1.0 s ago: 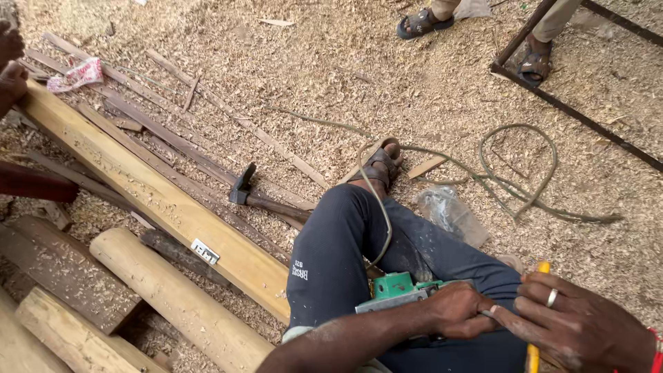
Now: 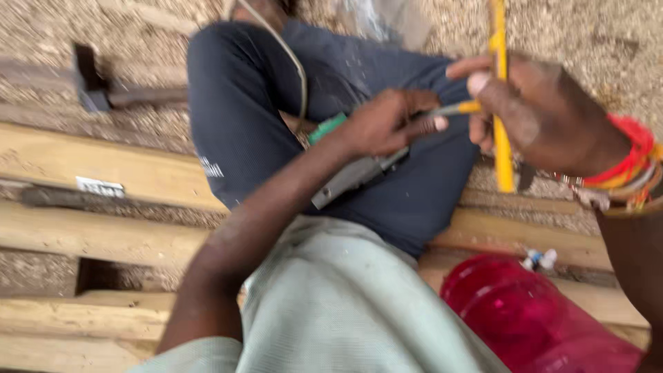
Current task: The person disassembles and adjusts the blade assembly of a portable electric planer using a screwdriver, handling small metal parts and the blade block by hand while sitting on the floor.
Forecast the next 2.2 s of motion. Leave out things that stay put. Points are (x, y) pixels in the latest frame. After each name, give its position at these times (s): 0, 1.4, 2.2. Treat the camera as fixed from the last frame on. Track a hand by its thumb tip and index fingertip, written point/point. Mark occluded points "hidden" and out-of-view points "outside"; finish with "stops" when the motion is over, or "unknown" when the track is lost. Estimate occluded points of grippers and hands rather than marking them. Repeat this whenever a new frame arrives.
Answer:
green and silver electric planer: (365, 161) (371, 154) (371, 146)
yellow T-handle screwdriver: (487, 106) (459, 141) (439, 137)
left hand: (441, 128)/(428, 125) (373, 122)/(375, 113) (374, 122)/(372, 108)
right hand: (476, 89)/(454, 81) (490, 151)/(455, 118) (460, 160)/(431, 122)

